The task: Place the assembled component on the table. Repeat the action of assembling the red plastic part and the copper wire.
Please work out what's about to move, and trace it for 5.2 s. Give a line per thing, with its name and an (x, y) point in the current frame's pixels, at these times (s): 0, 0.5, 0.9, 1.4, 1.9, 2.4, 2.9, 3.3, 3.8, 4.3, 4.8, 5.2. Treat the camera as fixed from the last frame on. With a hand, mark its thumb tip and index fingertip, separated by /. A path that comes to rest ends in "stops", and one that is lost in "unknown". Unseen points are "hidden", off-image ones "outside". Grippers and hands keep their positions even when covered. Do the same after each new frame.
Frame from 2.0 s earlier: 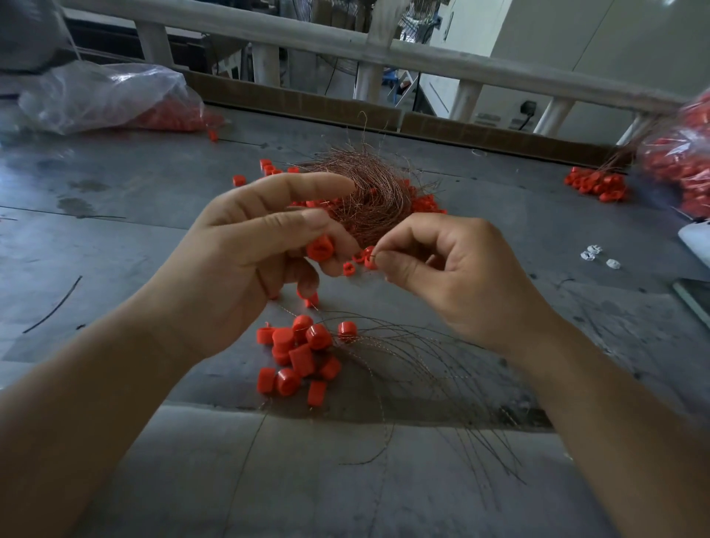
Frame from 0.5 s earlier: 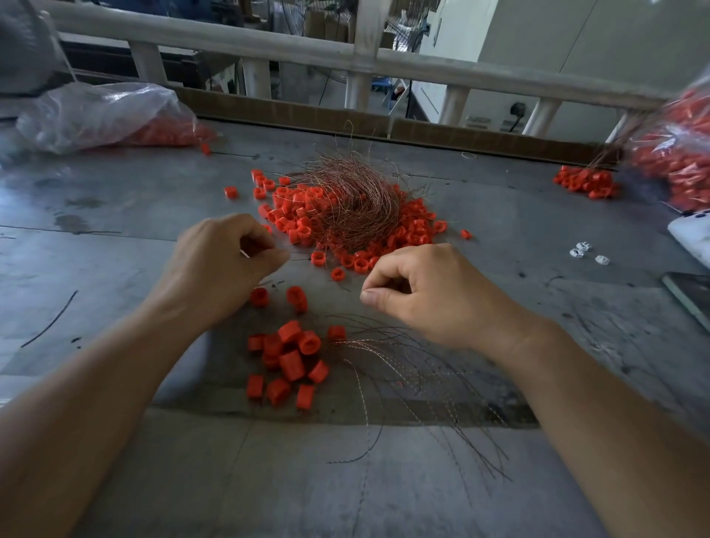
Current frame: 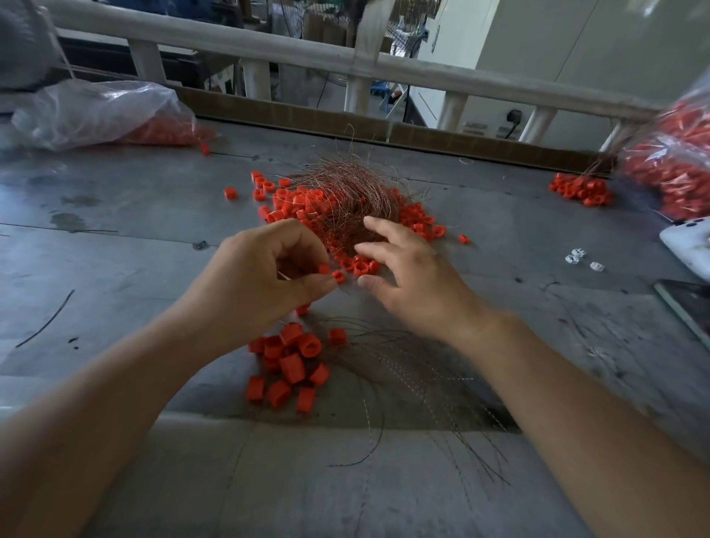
red plastic cup-shaped shell: hidden hidden hidden (325, 240) (330, 248) (331, 243) (335, 243) (335, 251) (325, 248) (339, 236) (340, 239) (332, 235)
thin copper wire: hidden hidden hidden (353, 244) (359, 245) (365, 243) (362, 243) (362, 249) (345, 259) (364, 242) (366, 242) (360, 243)
left hand: (336, 284)/(335, 263) (329, 279)/(339, 255) (359, 289)/(374, 259) (328, 265)/(352, 227) (345, 286)/(361, 231) (325, 275)/(346, 237) (322, 263)/(352, 236) (336, 281)/(346, 245) (341, 281)/(324, 247) (324, 260)/(351, 222) (326, 266)/(355, 226) (319, 264)/(348, 231)
right hand: (355, 269)/(351, 233) (381, 229)/(384, 193) (338, 248)/(338, 210) (347, 247)/(336, 210) (359, 245)/(353, 245) (364, 233)/(372, 242) (360, 236)/(366, 248) (359, 239)/(367, 249) (341, 256)/(346, 267) (365, 239)/(368, 255) (366, 237)/(370, 252) (366, 243)/(362, 254)

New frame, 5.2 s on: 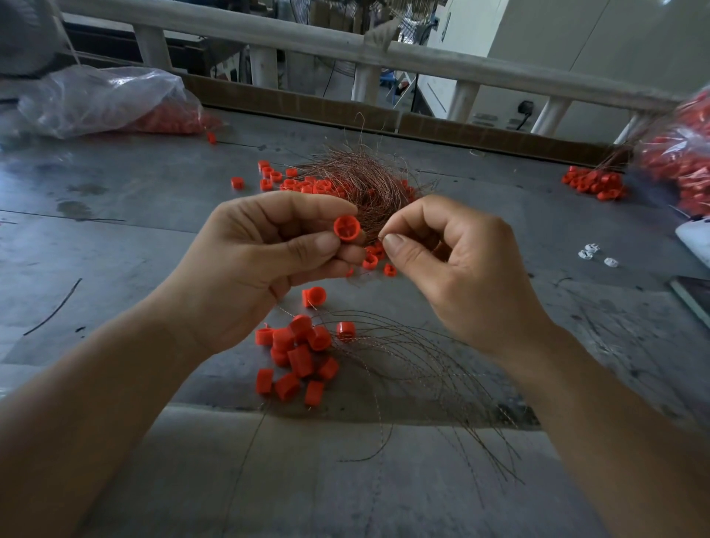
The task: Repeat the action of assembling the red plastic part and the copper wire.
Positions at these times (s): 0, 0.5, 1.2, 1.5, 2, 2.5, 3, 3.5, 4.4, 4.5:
red plastic cup-shaped shell: (346, 227) (352, 238) (352, 240) (353, 243) (354, 251) (345, 250) (345, 252) (348, 250) hidden hidden
thin copper wire: (373, 236) (372, 251) (396, 270) (406, 278) (422, 291) hidden hidden hidden hidden hidden
small red plastic insert: (389, 270) (389, 270) (388, 269) (412, 247) (406, 229) (356, 249) (351, 250) (354, 250) hidden hidden
left hand: (333, 257)/(362, 223) (340, 260)/(364, 237) (340, 259)/(364, 241) (341, 260)/(365, 242) (340, 269)/(372, 248) (343, 270)/(365, 243) (343, 268)/(362, 250) (345, 267)/(368, 249) (375, 289)/(374, 204) (371, 288)/(375, 201)
right hand: (379, 236)/(375, 247) (345, 263)/(344, 268) (383, 265)/(377, 257) (414, 230)/(396, 246) (399, 226)/(390, 220) (345, 260)/(343, 231) (344, 261)/(340, 229) (343, 255)/(344, 226) (343, 276)/(340, 282) (340, 278)/(340, 286)

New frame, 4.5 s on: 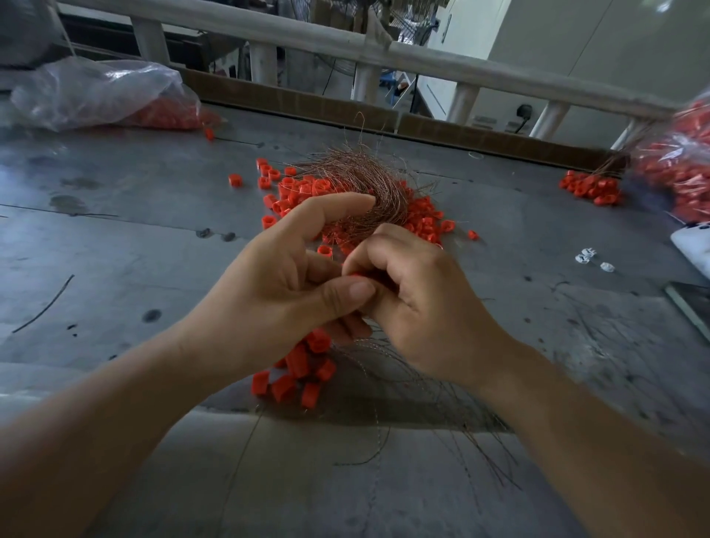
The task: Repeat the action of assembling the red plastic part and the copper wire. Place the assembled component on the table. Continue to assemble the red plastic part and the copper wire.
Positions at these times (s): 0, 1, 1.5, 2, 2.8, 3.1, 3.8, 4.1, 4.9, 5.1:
red plastic cup-shaped shell: hidden (330, 255) (298, 252) (304, 328) stops
red plastic cup-shaped shell: (325, 251) (325, 251) (325, 251) (325, 251) (305, 255) hidden hidden hidden (323, 221) (343, 232)
thin copper wire: hidden hidden hidden hidden hidden hidden hidden (362, 265) (408, 208) (384, 228)
left hand: (373, 293)/(378, 204) (323, 252)/(360, 208) (288, 218)/(308, 195) (326, 259)/(337, 244) (312, 255)/(320, 236) (308, 257)/(315, 248) (335, 261)/(352, 254) (358, 270)/(380, 257) (336, 251)/(341, 212) (342, 271)/(358, 222)
right hand: (341, 281)/(340, 289) (353, 270)/(354, 256) (370, 262)/(374, 267) (354, 287)/(375, 303) (368, 276)/(387, 292) (364, 278)/(385, 295) (369, 260)/(359, 235) (357, 268)/(353, 254) (408, 213)/(406, 189) (382, 231)/(384, 221)

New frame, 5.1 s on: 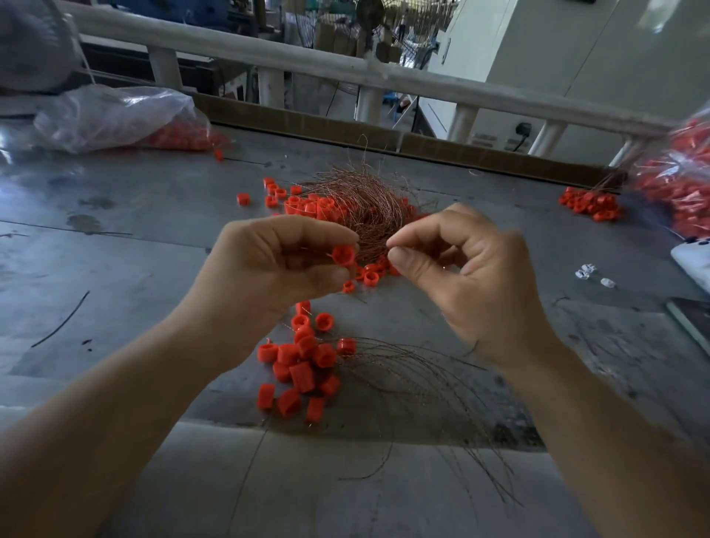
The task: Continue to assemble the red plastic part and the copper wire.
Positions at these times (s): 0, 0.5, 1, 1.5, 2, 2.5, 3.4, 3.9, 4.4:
red plastic cup-shaped shell: (344, 255) (350, 259) (360, 257) (360, 255) (366, 265) (351, 247) (348, 249) (347, 257) (350, 266)
thin copper wire: (384, 249) (374, 263) (381, 262) (383, 260) (384, 278) hidden hidden hidden (384, 319)
small red plastic insert: (348, 286) (348, 286) (348, 286) (348, 286) (348, 286) (348, 286) (356, 295) (401, 259) (378, 256)
left hand: (344, 289)/(359, 243) (357, 291)/(368, 246) (346, 282)/(377, 231) (343, 279)/(377, 237) (353, 285)/(384, 257) (337, 271)/(368, 240) (331, 269)/(362, 236) (333, 275)/(367, 251) (342, 282)/(364, 260)
right hand: (382, 250)/(383, 242) (372, 262)/(377, 261) (379, 263)/(384, 262) (388, 260)/(381, 257) (360, 289)/(352, 287) (383, 276)/(366, 260) (356, 298)/(359, 293) (377, 267)/(385, 247) (370, 269)/(366, 236)

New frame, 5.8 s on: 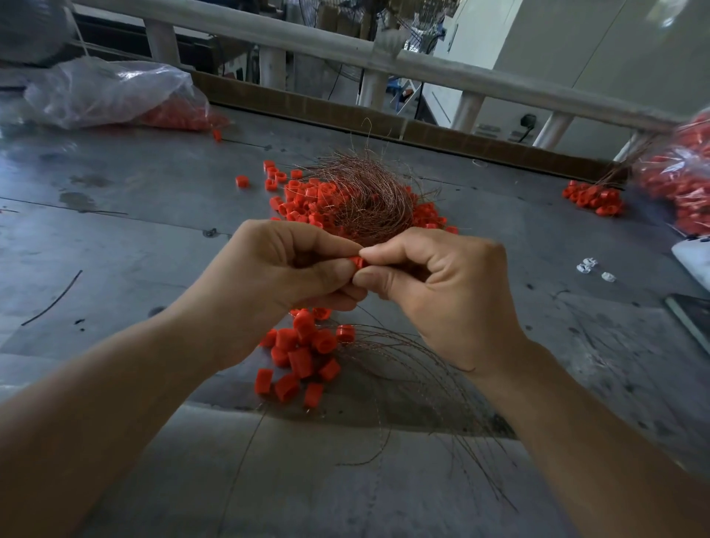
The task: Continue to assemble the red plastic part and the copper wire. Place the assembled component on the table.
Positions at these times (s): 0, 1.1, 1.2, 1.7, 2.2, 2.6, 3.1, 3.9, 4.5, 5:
red plastic cup-shaped shell: (357, 263) hidden hidden hidden (302, 253) (337, 344) stops
thin copper wire: hidden hidden hidden hidden (352, 263) (357, 328) hidden hidden hidden hidden
red plastic cup-shaped shell: hidden hidden hidden hidden hidden hidden hidden (312, 251) (329, 249) (339, 255)
thin copper wire: hidden hidden hidden hidden hidden hidden hidden hidden (393, 232) (375, 248)
left hand: (353, 278)/(377, 266) (380, 301)/(384, 221) (391, 299)/(383, 215) (368, 271)/(368, 208) (290, 247)/(341, 213) (261, 228)/(283, 215) (290, 235)/(286, 200) (317, 260)/(329, 244) (342, 277)/(343, 244) (357, 289)/(367, 250)
right hand: (351, 268)/(353, 247) (344, 286)/(342, 282) (346, 288)/(341, 283) (332, 300)/(333, 244) (367, 265)/(370, 276) (350, 316)/(349, 322) (365, 290)/(370, 308) (377, 280)/(370, 263) (401, 230)/(393, 222) (384, 246)/(375, 243)

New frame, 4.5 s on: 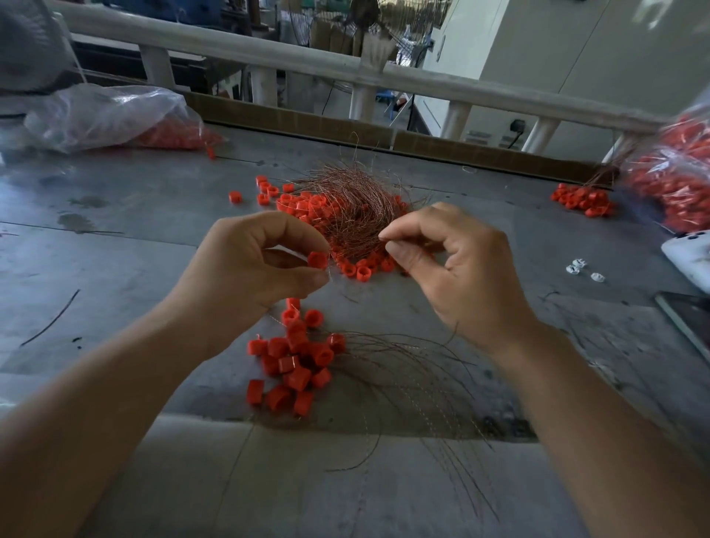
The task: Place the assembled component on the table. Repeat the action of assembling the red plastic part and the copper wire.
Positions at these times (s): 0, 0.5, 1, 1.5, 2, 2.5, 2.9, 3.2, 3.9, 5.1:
red plastic cup-shaped shell: (317, 260) (324, 265) (330, 268) (350, 257) (348, 258) (347, 260) (346, 256) (354, 267) (346, 258) (346, 267)
thin copper wire: (378, 241) (361, 256) (346, 279) (366, 264) (365, 264) (366, 264) (371, 267) (374, 285) hidden (392, 288)
small red plastic insert: hidden hidden hidden hidden hidden hidden hidden hidden (409, 268) (399, 226)
left hand: (330, 286)/(330, 254) (342, 296)/(352, 259) (357, 301)/(354, 262) (350, 280)/(366, 230) (330, 277)/(362, 227) (332, 280)/(364, 244) (334, 284)/(364, 252) (340, 287)/(373, 262) (333, 278)/(364, 252) (335, 284)/(366, 261)
right hand: (386, 238)/(378, 231) (369, 255)/(361, 252) (346, 277)/(342, 277) (361, 267)/(358, 265) (361, 268)/(356, 265) (366, 268)/(355, 265) (368, 265)/(385, 243) (356, 289)/(375, 260) (411, 263)/(406, 254) (399, 238)/(389, 216)

